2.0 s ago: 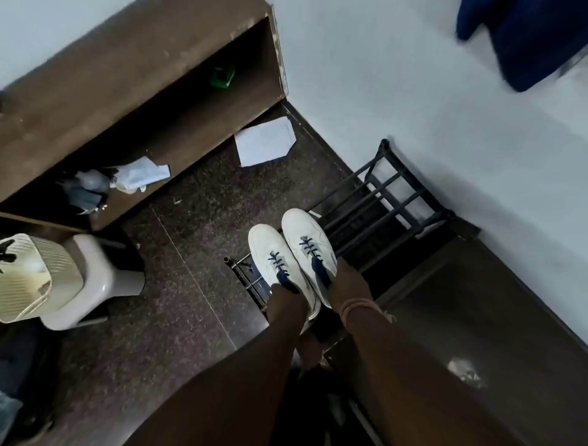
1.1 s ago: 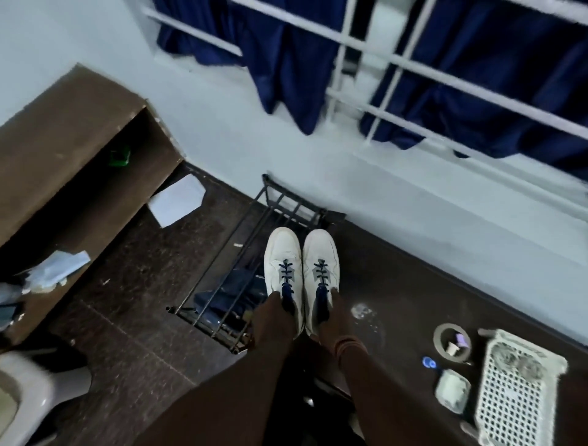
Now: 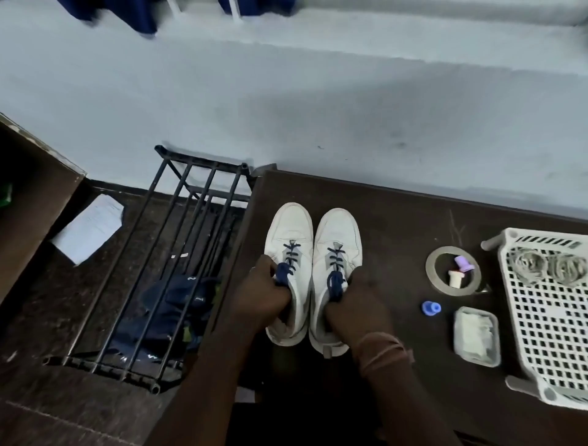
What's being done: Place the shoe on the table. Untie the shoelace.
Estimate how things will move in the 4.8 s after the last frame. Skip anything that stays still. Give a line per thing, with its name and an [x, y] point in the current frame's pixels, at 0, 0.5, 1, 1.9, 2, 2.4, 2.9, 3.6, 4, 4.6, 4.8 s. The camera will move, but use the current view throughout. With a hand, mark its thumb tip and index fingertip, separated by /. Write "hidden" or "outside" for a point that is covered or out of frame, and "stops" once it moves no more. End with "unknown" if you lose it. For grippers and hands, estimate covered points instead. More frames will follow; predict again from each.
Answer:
white sneaker: [288, 271] [279, 343] outside outside stops
white sneaker: [334, 278] [334, 289] [347, 336] [367, 381] [367, 381] [364, 377] [366, 384] [367, 378] stops
navy blue shoelace: [336, 266] [337, 266] [353, 305] [366, 339] [366, 339] [365, 346] [371, 339] [379, 344] [384, 347] [379, 356] [379, 361]
left hand: [282, 282]/[275, 280] [277, 296]/[275, 291] [314, 318]/[281, 289] [380, 361]/[364, 345] [371, 360]/[359, 351] [353, 336]/[353, 353] [325, 300]/[342, 286] [367, 342]/[356, 335] [369, 341]/[357, 337] [368, 340]/[358, 333] [370, 337]/[368, 324]
right hand: [334, 306]/[350, 285] [339, 296]/[357, 276] [352, 330]/[377, 312] [377, 357]/[382, 363] [374, 358]/[376, 359] [370, 359]/[368, 332] [405, 329]/[408, 335] [416, 370]/[395, 338] [425, 384]/[393, 338] [424, 342]/[415, 344] [480, 369]/[460, 366]

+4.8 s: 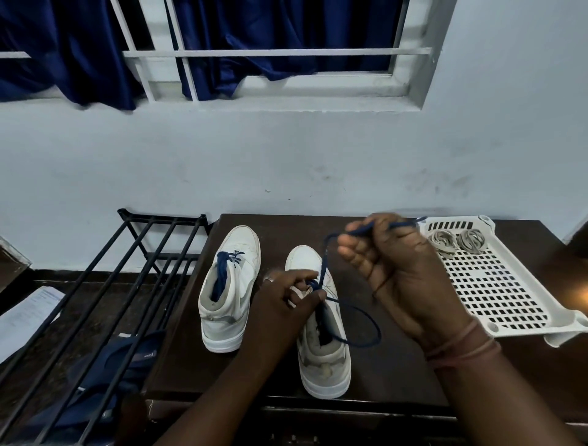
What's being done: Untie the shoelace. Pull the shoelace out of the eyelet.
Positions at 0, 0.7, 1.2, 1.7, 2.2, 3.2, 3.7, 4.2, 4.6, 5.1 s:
navy blue shoelace: [323, 286] [318, 289] [319, 283] [317, 287] [321, 285] [316, 267] [311, 281] [314, 281] [314, 281] [324, 275]
left hand: [321, 294]/[316, 280] [287, 276]/[296, 285] [315, 295]/[314, 288] [304, 301]/[306, 291] [313, 295]/[315, 288] [286, 255]/[284, 263] [261, 250]/[256, 230] [321, 293]/[306, 280] [293, 300]/[296, 281] [316, 293]/[320, 288]
right hand: [378, 222]/[365, 224] [329, 292]/[337, 305] [357, 259]/[349, 233] [326, 301]/[330, 287] [322, 300]/[330, 297] [321, 278]/[333, 271] [362, 244]/[358, 243] [317, 310]/[323, 283] [337, 301]/[336, 293] [326, 291]/[343, 289]

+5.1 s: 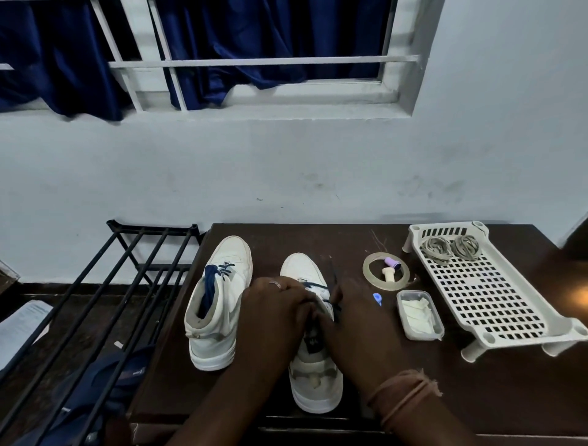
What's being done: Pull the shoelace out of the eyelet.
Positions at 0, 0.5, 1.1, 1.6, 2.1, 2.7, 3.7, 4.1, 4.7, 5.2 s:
navy blue shoelace: [314, 288] [312, 294] [310, 291] [300, 296] [293, 290] [303, 295] [293, 292] [300, 294] [302, 290] [309, 300]
left hand: [307, 307]/[311, 301] [315, 302]/[318, 288] [314, 303]/[309, 297] [283, 269]/[277, 276] [260, 266]/[280, 271] [284, 297]/[281, 312] [284, 305]/[291, 308] stops
right hand: [316, 305]/[334, 303] [319, 303]/[335, 308] [317, 300]/[334, 309] [318, 308]/[332, 310] [317, 307]/[330, 308] [323, 307]/[302, 299] [303, 307]/[302, 309] [314, 306]/[301, 290] [303, 309]/[301, 305] [334, 263]/[337, 266]

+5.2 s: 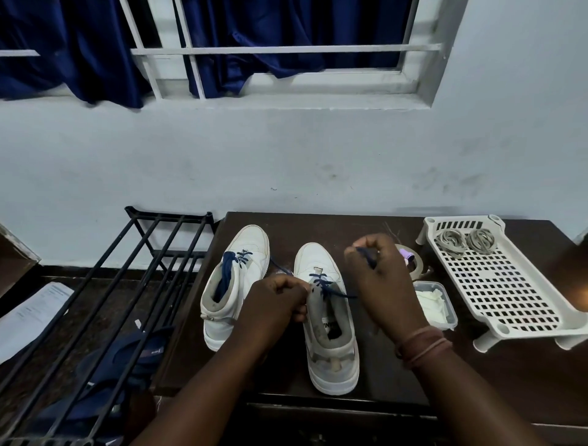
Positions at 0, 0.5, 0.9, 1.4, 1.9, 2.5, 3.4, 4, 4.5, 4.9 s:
navy blue shoelace: [328, 285] [325, 281] [320, 286] [323, 277] [323, 278] [321, 279] [317, 276] [315, 276] [318, 278] [325, 279]
left hand: [305, 287]/[309, 292] [326, 285]/[322, 289] [301, 290]/[303, 286] [318, 289]/[322, 292] [321, 293]/[317, 295] [323, 294]/[320, 292] [291, 259]/[297, 264] [312, 276]/[299, 267] [298, 287]/[304, 293] [300, 284]/[305, 291]
right hand: [353, 250]/[356, 253] [325, 294]/[329, 273] [343, 294]/[357, 291] [338, 290]/[343, 279] [330, 296]/[339, 288] [331, 291]/[338, 289] [334, 294]/[334, 284] [320, 289]/[320, 289] [323, 292]/[318, 282] [349, 272]/[344, 261]

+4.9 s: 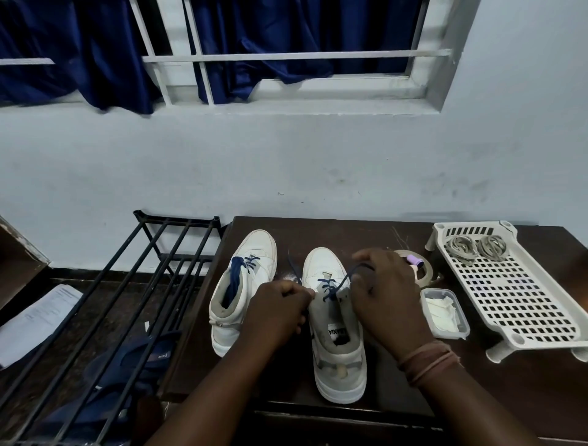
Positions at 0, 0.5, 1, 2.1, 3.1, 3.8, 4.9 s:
left hand: [309, 291]/[315, 298] [311, 290]/[316, 297] [312, 287]/[314, 298] [314, 306]/[323, 278] [335, 297]/[338, 286] [335, 295]/[330, 294] [325, 285]/[329, 288]
right hand: [360, 279]/[354, 268] [378, 252]/[377, 254] [359, 257]/[362, 271] [353, 300]/[351, 300] [347, 296]/[359, 295] [343, 307]/[352, 306] [345, 310]/[355, 299]

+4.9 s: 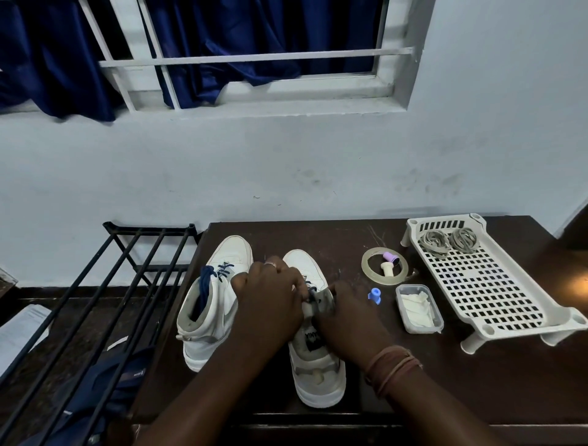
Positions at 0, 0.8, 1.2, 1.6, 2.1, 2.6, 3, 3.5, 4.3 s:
white sneaker: [312, 328] [307, 327] [306, 328] [305, 331] [306, 331] [302, 333] [304, 333] [300, 338] [305, 333]
navy blue shoelace: [309, 289] [293, 291] [300, 292] [304, 293] [304, 293] [304, 293] [300, 295] [296, 289] [306, 293]
left hand: [297, 288]/[302, 292] [240, 240]/[245, 242] [297, 271]/[296, 272] [281, 286]/[289, 290] [275, 285]/[284, 290] [289, 300]/[270, 295] [280, 309]/[281, 319] [281, 310]/[287, 313] [284, 307]/[290, 309]
right hand: [319, 313]/[329, 301] [317, 312]/[320, 304] [321, 313]/[319, 304] [316, 313]/[315, 301] [324, 309]/[325, 317] [318, 311]/[304, 292] [323, 308]/[303, 302] [307, 308]/[307, 307] [338, 278]/[340, 277]

